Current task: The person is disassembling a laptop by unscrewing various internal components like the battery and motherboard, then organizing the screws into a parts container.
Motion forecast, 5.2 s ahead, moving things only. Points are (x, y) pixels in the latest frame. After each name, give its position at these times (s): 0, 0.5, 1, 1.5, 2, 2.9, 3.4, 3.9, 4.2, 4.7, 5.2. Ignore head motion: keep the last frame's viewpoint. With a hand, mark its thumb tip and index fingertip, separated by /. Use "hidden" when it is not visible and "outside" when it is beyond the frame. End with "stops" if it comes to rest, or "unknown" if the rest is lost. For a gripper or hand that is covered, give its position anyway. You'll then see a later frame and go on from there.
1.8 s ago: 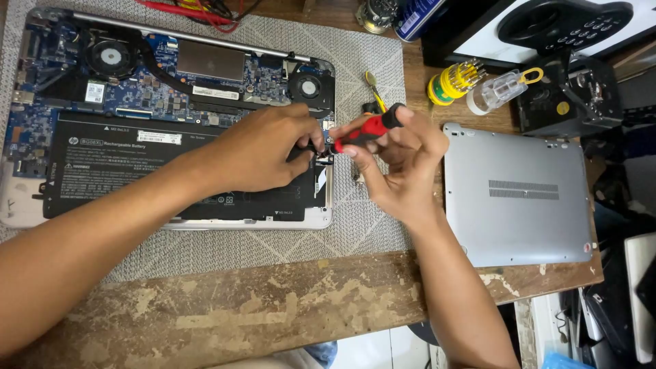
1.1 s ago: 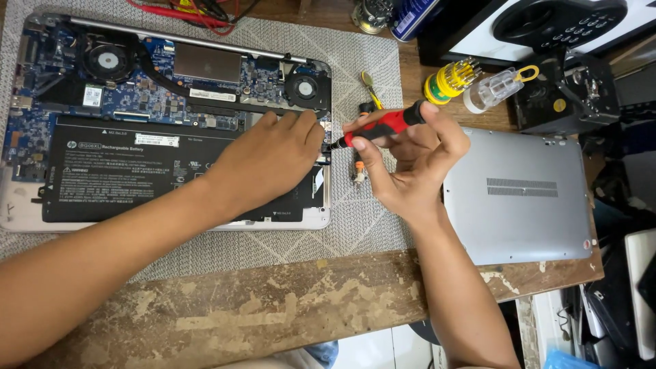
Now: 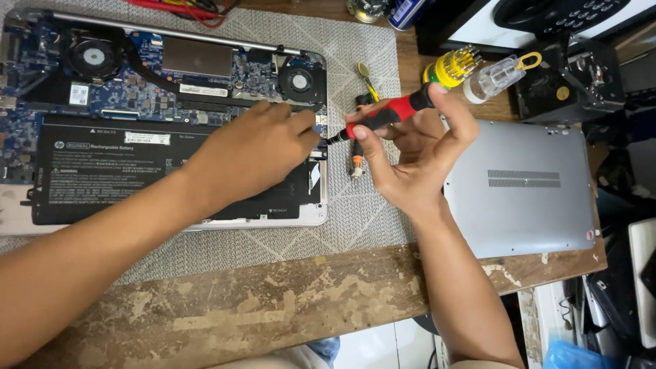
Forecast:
red and black screwdriver: (384, 115) (382, 115) (394, 111) (418, 100) (396, 107) outside outside outside outside outside outside
left hand: (287, 144)/(296, 146) (305, 146)/(302, 138) (301, 143)/(298, 141) (307, 152)/(313, 142) (130, 163)/(118, 143) outside outside outside outside outside outside
right hand: (361, 131)/(429, 97) (355, 132)/(423, 94) (366, 126)/(437, 91) (388, 107)/(476, 81) (378, 110)/(459, 80) outside outside outside outside outside outside

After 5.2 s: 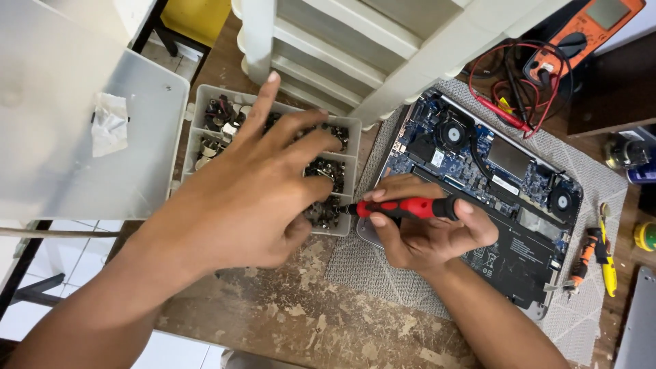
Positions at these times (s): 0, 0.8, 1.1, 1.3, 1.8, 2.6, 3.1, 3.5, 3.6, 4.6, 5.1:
red and black screwdriver: (404, 208) (388, 209) (424, 160) (424, 158) (429, 154) (433, 161) (441, 183) (449, 162) (455, 155) outside outside
left hand: (301, 225)/(308, 212) (311, 195)/(326, 185) (323, 212)/(371, 182) (333, 212)/(379, 179) (343, 210)/(382, 182) (328, 187)/(376, 166) (323, 183)/(378, 150) (348, 199)/(392, 142) (361, 209)/(395, 135) (561, 311)/(604, 296) (568, 299)/(571, 278)
right hand: (380, 209)/(449, 216) (358, 211)/(429, 224) (416, 167)/(487, 132) (429, 162)/(489, 121) (429, 160)/(489, 121) (422, 168)/(500, 142) (410, 188)/(512, 185) (432, 164)/(524, 145) (447, 159)/(518, 133) outside (646, 273)/outside

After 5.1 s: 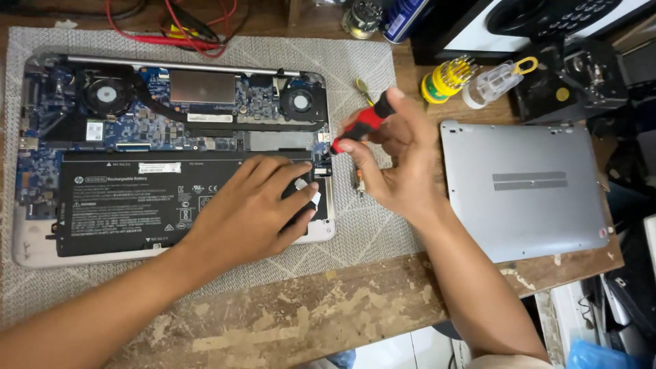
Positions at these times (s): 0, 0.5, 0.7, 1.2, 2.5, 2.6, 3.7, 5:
red and black screwdriver: (363, 124) (351, 129) (345, 135) (345, 140) (334, 139) (342, 135) (347, 139) (371, 124)
right hand: (343, 146)/(392, 96) (339, 151)/(378, 103) (337, 155)/(367, 116) (327, 164)/(372, 126) (325, 161)/(350, 129) (316, 158)/(370, 124) (325, 160)/(371, 126) (353, 140)/(415, 87)

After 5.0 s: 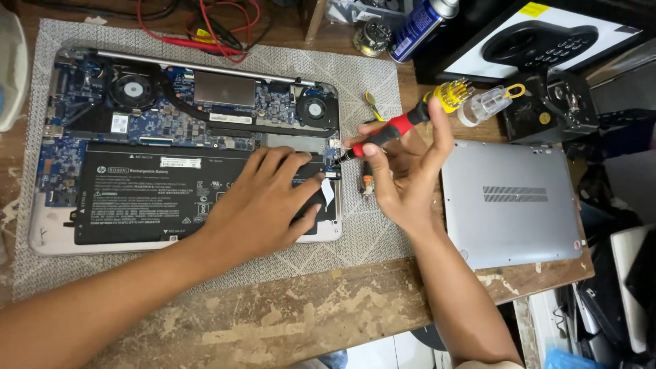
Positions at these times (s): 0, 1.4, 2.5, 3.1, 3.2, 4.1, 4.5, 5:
red and black screwdriver: (387, 133) (375, 139) (364, 147) (402, 133) (398, 130) (280, 90) (253, 94) (249, 99)
left hand: (316, 208)/(316, 181) (320, 225)/(331, 195) (284, 253)/(308, 210) (265, 240)/(268, 193) (250, 240)/(250, 188) (244, 234)/(242, 181) stops
right hand: (368, 148)/(430, 103) (360, 154)/(405, 118) (346, 161)/(402, 122) (380, 137)/(478, 117) (375, 132)/(475, 111) (267, 108)/(301, 61) (252, 120)/(263, 69) (242, 119)/(255, 69)

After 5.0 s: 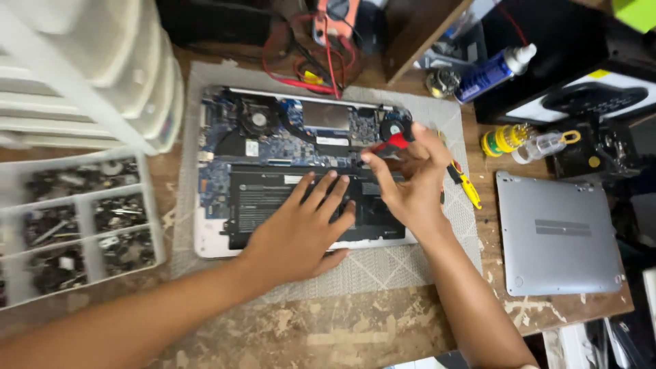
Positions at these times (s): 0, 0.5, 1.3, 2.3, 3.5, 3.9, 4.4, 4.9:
red and black screwdriver: (390, 145) (312, 204) (222, 226) (223, 213) (233, 213) (225, 223) (219, 226) (213, 227)
left hand: (350, 254)/(350, 208) (334, 296)/(326, 229) (321, 310)/(312, 252) (320, 305)/(318, 246) (197, 265)/(190, 258) (201, 249)/(200, 240) (194, 246)/(202, 233) (197, 247)/(203, 232)
right hand: (369, 157)/(413, 128) (290, 210)/(348, 183) (221, 234)/(225, 217) (220, 229)/(235, 197) (220, 227)/(251, 188) (220, 239)/(245, 208) (224, 235)/(238, 215) (216, 240)/(216, 224)

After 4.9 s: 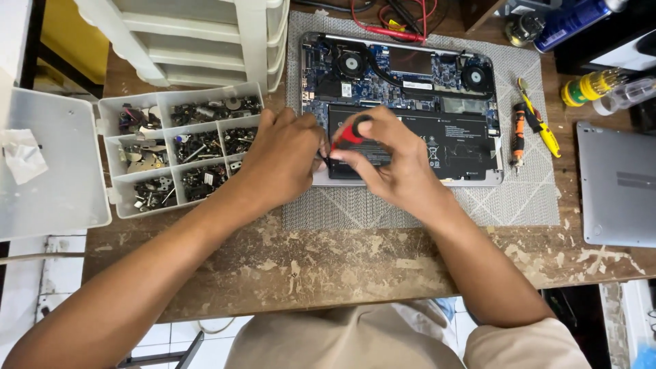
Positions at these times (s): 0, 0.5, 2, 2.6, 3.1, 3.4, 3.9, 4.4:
red and black screwdriver: (347, 137) (345, 147) (364, 130) (349, 144) (348, 146) (349, 140) stops
right hand: (341, 155)/(359, 128) (341, 161)/(352, 139) (350, 149)/(390, 119) (345, 160)/(370, 133) (339, 164)/(365, 132) (348, 152)/(364, 123) (350, 151)/(364, 121) (348, 147)/(366, 115)

